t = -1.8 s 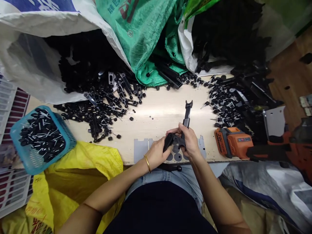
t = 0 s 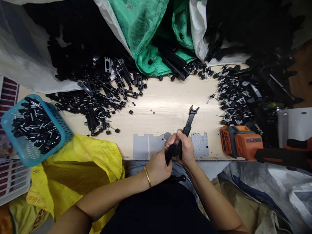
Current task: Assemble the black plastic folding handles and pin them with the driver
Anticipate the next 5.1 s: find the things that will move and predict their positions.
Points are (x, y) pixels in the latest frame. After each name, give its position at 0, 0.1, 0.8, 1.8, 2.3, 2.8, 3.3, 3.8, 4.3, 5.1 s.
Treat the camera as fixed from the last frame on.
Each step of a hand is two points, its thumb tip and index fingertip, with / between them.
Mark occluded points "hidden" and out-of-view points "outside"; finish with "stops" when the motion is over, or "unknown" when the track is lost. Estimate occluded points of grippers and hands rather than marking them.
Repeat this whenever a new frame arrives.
black plastic handle with hinged link: (170, 153) (170, 153) (164, 132) (162, 123) (162, 123) (162, 124) (164, 125) (163, 122) (164, 124) (166, 128)
black forked plastic arm: (188, 127) (188, 126) (192, 127) (188, 129) (188, 129) (189, 129) (191, 131) (191, 133) (193, 131) (198, 139)
black-headed metal pin: hidden hidden hidden (120, 103) (132, 114) (141, 119) (147, 124) hidden hidden hidden
black-headed metal pin: hidden hidden hidden (196, 100) (178, 120) (176, 123) hidden hidden hidden hidden
left hand: (170, 159)/(172, 155) (169, 158)/(172, 154) (165, 140)/(164, 136) (123, 106)/(122, 102) (134, 115)/(131, 110) (143, 119)/(144, 116) (145, 126)/(148, 124) (147, 123)/(148, 121) (148, 135)/(155, 120) (155, 138)/(164, 110)
right hand: (177, 129)/(174, 141) (177, 129)/(173, 140) (179, 132)/(179, 138) (197, 99)/(201, 96) (181, 120)/(181, 117) (177, 125)/(174, 122) (179, 133)/(176, 123) (180, 133)/(176, 122) (179, 132)/(176, 121) (183, 138)/(180, 124)

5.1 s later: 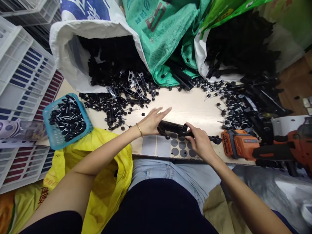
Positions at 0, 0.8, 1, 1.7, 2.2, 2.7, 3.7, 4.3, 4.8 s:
black plastic handle with hinged link: (173, 127) (170, 161) (166, 156) (172, 127) (173, 106) (171, 104) stops
black forked plastic arm: (201, 136) (178, 161) (174, 155) (182, 123) (174, 103) (175, 100) stops
black plastic handle bar: hidden hidden hidden hidden (184, 76) (183, 125) (174, 129) stops
short black plastic link: hidden hidden hidden hidden hidden (133, 83) (165, 129) (165, 125) (165, 124)
left hand: (164, 134)/(174, 109) (162, 165)/(174, 149) (169, 161)/(171, 146) (177, 124)/(173, 107) (188, 114)/(189, 102) (142, 88)/(137, 81) (167, 128)/(166, 125) (166, 125)/(166, 123) (169, 124)/(168, 123)
right hand: (188, 136)/(185, 123) (176, 168)/(185, 166) (169, 160)/(181, 163) unknown

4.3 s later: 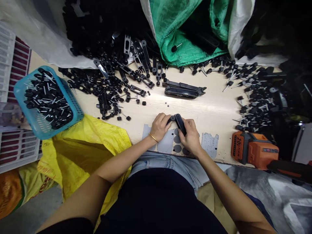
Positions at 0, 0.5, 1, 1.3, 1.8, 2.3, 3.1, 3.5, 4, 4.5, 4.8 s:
black plastic handle bar: (181, 125) (180, 126) (180, 125) (185, 128) (185, 126) (167, 123) (179, 136) (178, 140) (174, 150) (179, 151) (181, 148)
short black plastic link: (170, 120) (170, 119) (172, 119) (172, 118) (171, 116) (152, 117) (168, 172) (169, 174) (173, 188) (177, 186) (177, 183)
black forked plastic arm: hidden hidden hidden hidden (265, 47) (211, 119) (219, 125) (211, 126) (210, 132) (218, 134) (217, 130)
left hand: (172, 120)/(171, 117) (176, 120)/(175, 117) (176, 119)/(178, 114) (175, 117)/(178, 112) (173, 116)/(177, 109) (160, 125)/(163, 110) (183, 140)/(183, 138) (179, 145)/(180, 138) (178, 156)/(178, 158) (180, 155)/(183, 153) (180, 153)/(182, 150)
right hand: (180, 130)/(178, 117) (180, 131)/(177, 116) (180, 131)/(178, 116) (230, 82)/(232, 77) (278, 61)/(276, 60) (229, 121)/(226, 122) (199, 125)/(190, 128) (196, 127)/(192, 136) (194, 133)/(191, 142) (198, 133)/(194, 143) (201, 131)/(196, 141)

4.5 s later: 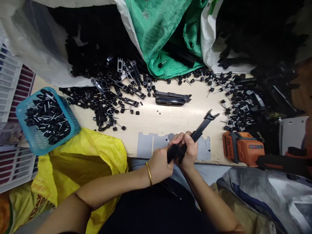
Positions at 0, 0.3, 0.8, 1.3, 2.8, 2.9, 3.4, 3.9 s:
black plastic handle bar: (172, 153) (174, 151) (163, 127) (165, 127) (167, 127) stops
short black plastic link: (172, 189) (171, 186) (149, 141) (148, 140) (152, 137) stops
black forked plastic arm: (199, 132) (198, 128) (186, 127) (189, 124) (194, 135) stops
black-headed metal pin: hidden hidden hidden hidden (138, 114) (147, 119) (154, 126) hidden
black-headed metal pin: hidden hidden hidden hidden (186, 126) (186, 126) (181, 130) hidden
left hand: (172, 157)/(175, 155) (172, 155)/(174, 152) (164, 127)/(169, 120) (167, 128)/(171, 122) (140, 117)/(140, 111) (148, 121)/(147, 115) (153, 126)/(154, 124) (152, 129)/(153, 127)
right hand: (184, 134)/(182, 143) (186, 132)/(183, 141) (184, 137)/(186, 139) (173, 130)/(171, 122) (186, 127)/(187, 123) (186, 128)/(185, 124) (182, 129)/(180, 126) (185, 139)/(182, 128)

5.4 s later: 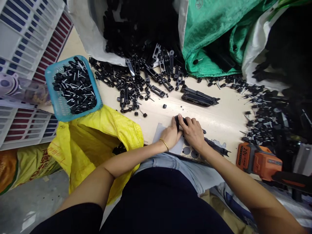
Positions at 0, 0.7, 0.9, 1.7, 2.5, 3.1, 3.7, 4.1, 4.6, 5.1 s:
black plastic handle bar: (184, 124) (194, 139) (199, 142) (182, 170) (207, 162) (197, 111) (197, 101) stops
short black plastic link: (177, 124) (190, 157) hidden hidden hidden hidden hidden hidden hidden hidden
black forked plastic arm: (210, 142) (230, 142) (242, 138) (193, 173) (224, 162) (203, 107) (204, 98) stops
black plastic handle bar: hidden hidden hidden hidden hidden (223, 55) (204, 130) (217, 124) (205, 127) (193, 131)
short black plastic link: hidden hidden hidden hidden hidden hidden (160, 75) (170, 104) (182, 124) (186, 126)
left hand: (177, 131)/(173, 117) (201, 141)/(196, 139) (206, 163)/(214, 139) (173, 171)/(191, 157) (217, 161)/(230, 143) (209, 117)/(218, 98) (157, 78)/(164, 74) (172, 105)/(172, 100) (184, 126)/(184, 119) (189, 125)/(189, 121)
right hand: (185, 125)/(177, 114) (229, 134)/(216, 136) (240, 131)/(222, 136) (194, 185)/(201, 180) unknown

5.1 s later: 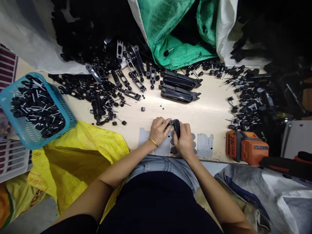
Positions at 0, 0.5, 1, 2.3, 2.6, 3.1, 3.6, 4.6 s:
black plastic handle bar: (177, 129) (177, 127) (177, 127) (173, 122) (172, 122) (175, 127) (176, 135) (176, 146)
short black plastic link: (169, 125) (168, 121) (170, 122) (162, 114) (160, 114) (166, 136) (174, 162) (178, 176)
black forked plastic arm: hidden hidden hidden (246, 48) (245, 97) (219, 118) (208, 121) (204, 129)
left hand: (171, 123)/(171, 118) (171, 123)/(174, 119) (175, 124)/(177, 121) (163, 116)/(165, 103) (161, 116)/(162, 102) (171, 128)/(177, 122) (178, 141)/(179, 137) (173, 153)/(175, 145)
right hand: (175, 131)/(176, 121) (175, 131)/(175, 121) (176, 132)/(176, 120) (252, 37)/(255, 43) (238, 93)/(248, 84) (207, 124)/(211, 129) (197, 126)/(186, 125) (191, 137)/(189, 141)

